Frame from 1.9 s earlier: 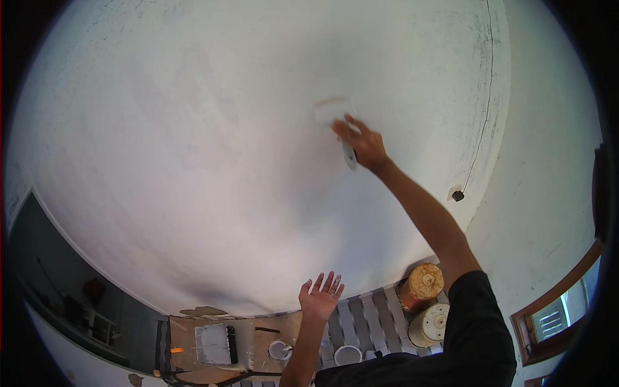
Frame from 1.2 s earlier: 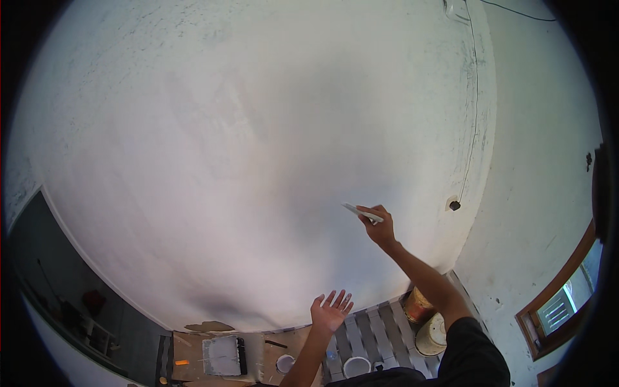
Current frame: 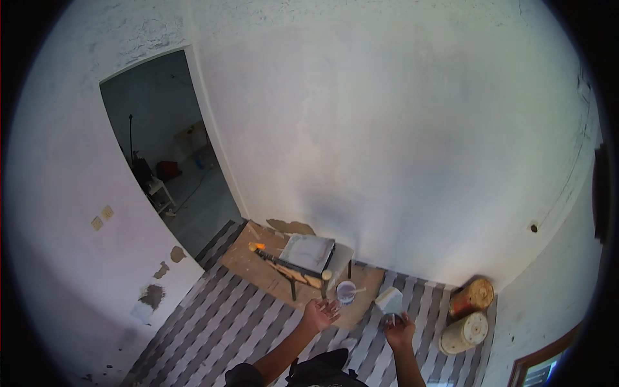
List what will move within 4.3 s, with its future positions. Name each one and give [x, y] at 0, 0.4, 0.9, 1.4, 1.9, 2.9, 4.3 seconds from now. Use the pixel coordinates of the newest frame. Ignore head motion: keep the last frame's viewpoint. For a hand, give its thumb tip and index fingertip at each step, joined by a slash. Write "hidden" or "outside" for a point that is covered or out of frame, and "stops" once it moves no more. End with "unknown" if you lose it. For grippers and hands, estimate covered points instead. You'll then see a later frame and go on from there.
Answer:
wide paintbrush with grey-green handle: [394, 307] [359, 353] [303, 373] [254, 370] [293, 319] [320, 269] [323, 249]
left hand: [319, 301]/[327, 301] [278, 340]/[287, 340] [240, 346]/[248, 346] [194, 339]/[201, 339] [205, 306]/[212, 306] [258, 256]/[262, 247] [256, 265]/[259, 261]
right hand: [405, 315]/[401, 312] [372, 362]/[367, 358] [316, 382]/[313, 379] [265, 379]/[261, 375] [302, 327]/[298, 322] [319, 268]/[321, 269] [324, 249]/[325, 249]

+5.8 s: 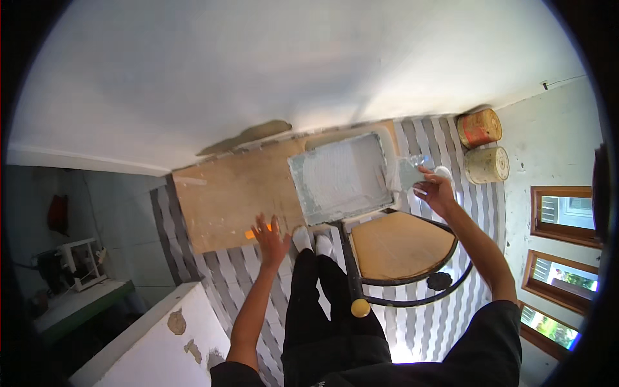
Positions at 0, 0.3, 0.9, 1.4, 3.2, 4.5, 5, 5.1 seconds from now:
wide paintbrush with grey-green handle: [413, 174] [429, 174] [473, 141] hidden hidden hidden hidden hidden
left hand: [283, 230]/[273, 215] [301, 202]/[313, 197] [206, 48]/[324, 1] unknown
right hand: [429, 175]/[419, 167] [454, 183]/[440, 167] [534, 174]/[494, 121] unknown

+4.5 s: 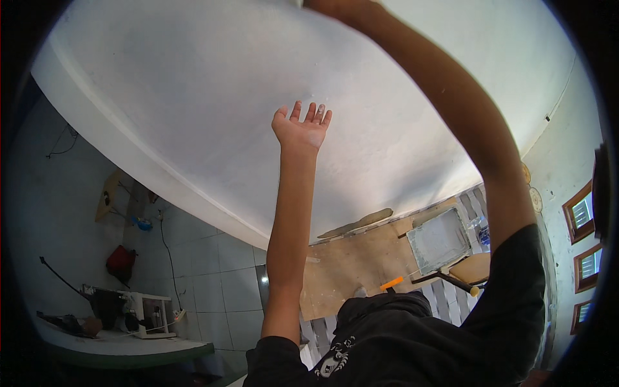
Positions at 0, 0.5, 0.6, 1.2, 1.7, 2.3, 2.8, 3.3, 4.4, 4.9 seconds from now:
wide paintbrush with grey-green handle: [301, 3] [277, 9] outside [300, 64] [301, 60] [303, 56] [284, 68] [267, 80] [200, 91] [149, 46]
left hand: [286, 107]/[301, 102] [285, 112]/[301, 106] [284, 111]/[300, 105] [274, 122]/[289, 116] [280, 118]/[296, 111] [277, 127]/[290, 121] unknown
right hand: outside [286, 2]/outside outside [310, 81]/[294, 75] outside [312, 61]/[303, 60] outside [281, 92]/[267, 85] [208, 111]/[203, 106] [163, 52]/[167, 47]

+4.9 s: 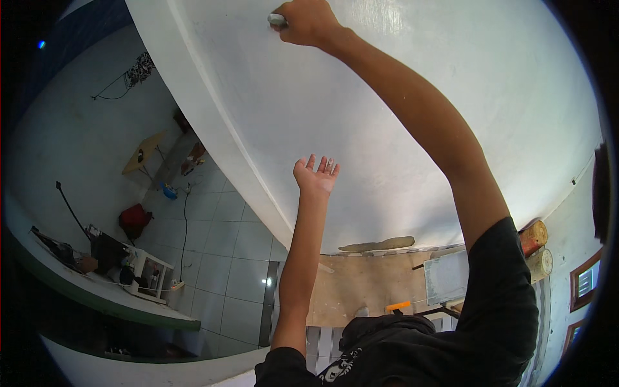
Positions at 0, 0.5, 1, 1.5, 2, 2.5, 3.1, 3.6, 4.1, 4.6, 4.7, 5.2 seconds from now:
wide paintbrush with grey-green handle: [277, 20] [302, 86] [400, 220] [481, 276] [492, 253] [474, 99] [463, 99] [470, 78] [460, 105] [475, 63] [478, 70] [454, 116]
left hand: [303, 159]/[315, 155] [314, 174]/[326, 170] [315, 264]/[322, 265] [324, 332]/[330, 330] [359, 306]/[366, 306] [412, 180]/[422, 181] [410, 177]/[419, 180] [410, 175]/[420, 178] [406, 182]/[416, 184] [404, 178]/[413, 179] stops
right hand: [288, 31]/[291, 28] [300, 104]/[300, 101] [399, 215]/[398, 213] [490, 271]/[486, 269] [500, 255]/[494, 248] [477, 102]/[470, 93] [469, 114]/[460, 99] [478, 84]/[466, 73] [462, 119]/[457, 107] [481, 80]/[473, 68] [481, 80]/[475, 69] [464, 122]/[456, 113]

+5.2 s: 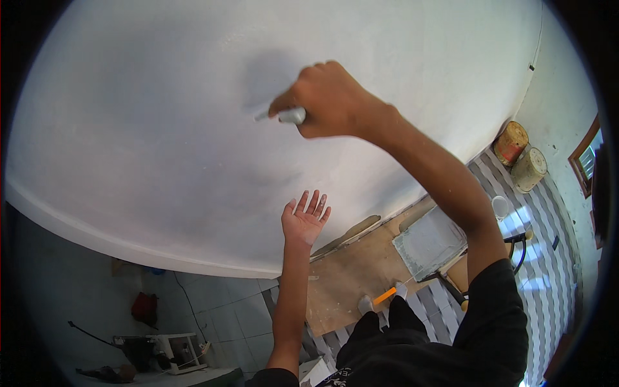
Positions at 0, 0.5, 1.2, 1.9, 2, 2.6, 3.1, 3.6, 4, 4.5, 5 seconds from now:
wide paintbrush with grey-green handle: [280, 115] [252, 44] [411, 190] [439, 219] [435, 220] [438, 225] [447, 204] [417, 126] [406, 101] [405, 133] [406, 71]
left hand: [295, 201]/[308, 193] [297, 198]/[309, 189] [299, 212]/[311, 206] [302, 256]/[312, 253] [301, 260]/[311, 257] [332, 255]/[342, 251] [347, 217]/[358, 216] [368, 159]/[383, 160] [372, 156]/[386, 157] [367, 163]/[380, 163] [364, 158]/[377, 158]
right hand: [301, 111]/[282, 108] [271, 55]/[244, 54] [403, 193]/[403, 192] [439, 223]/[439, 217] [436, 223]/[435, 217] [438, 228]/[438, 223] [457, 207]/[455, 203] [424, 123]/[422, 122] [413, 97]/[411, 99] [409, 132]/[409, 134] [415, 70]/[416, 72]

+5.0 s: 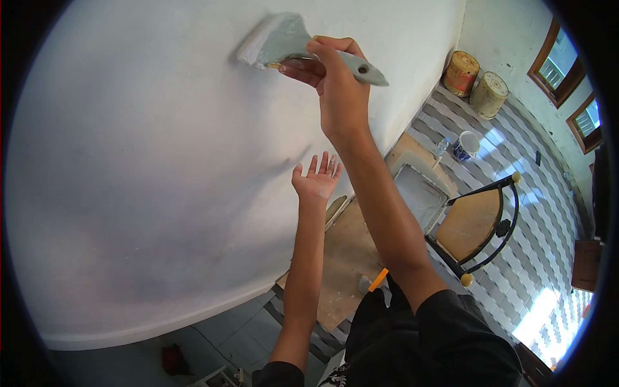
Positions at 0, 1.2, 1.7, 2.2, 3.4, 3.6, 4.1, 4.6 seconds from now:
wide paintbrush with grey-green handle: [305, 49] [324, 75] [338, 124] [306, 58] [420, 260] [410, 269] [395, 242] [418, 207]
left hand: [300, 165]/[317, 157] [252, 238]/[272, 227] [255, 240]/[272, 226] [253, 242]/[270, 227] [271, 292]/[287, 280] [256, 303]/[267, 282] [264, 303]/[279, 291] [315, 315]/[326, 310]
right hand: [316, 43]/[321, 45] [339, 71]/[341, 73] [341, 117]/[344, 118] [309, 51]/[310, 53] [429, 264]/[429, 259] [422, 273]/[424, 266] [399, 243]/[398, 239] [416, 211]/[419, 203]

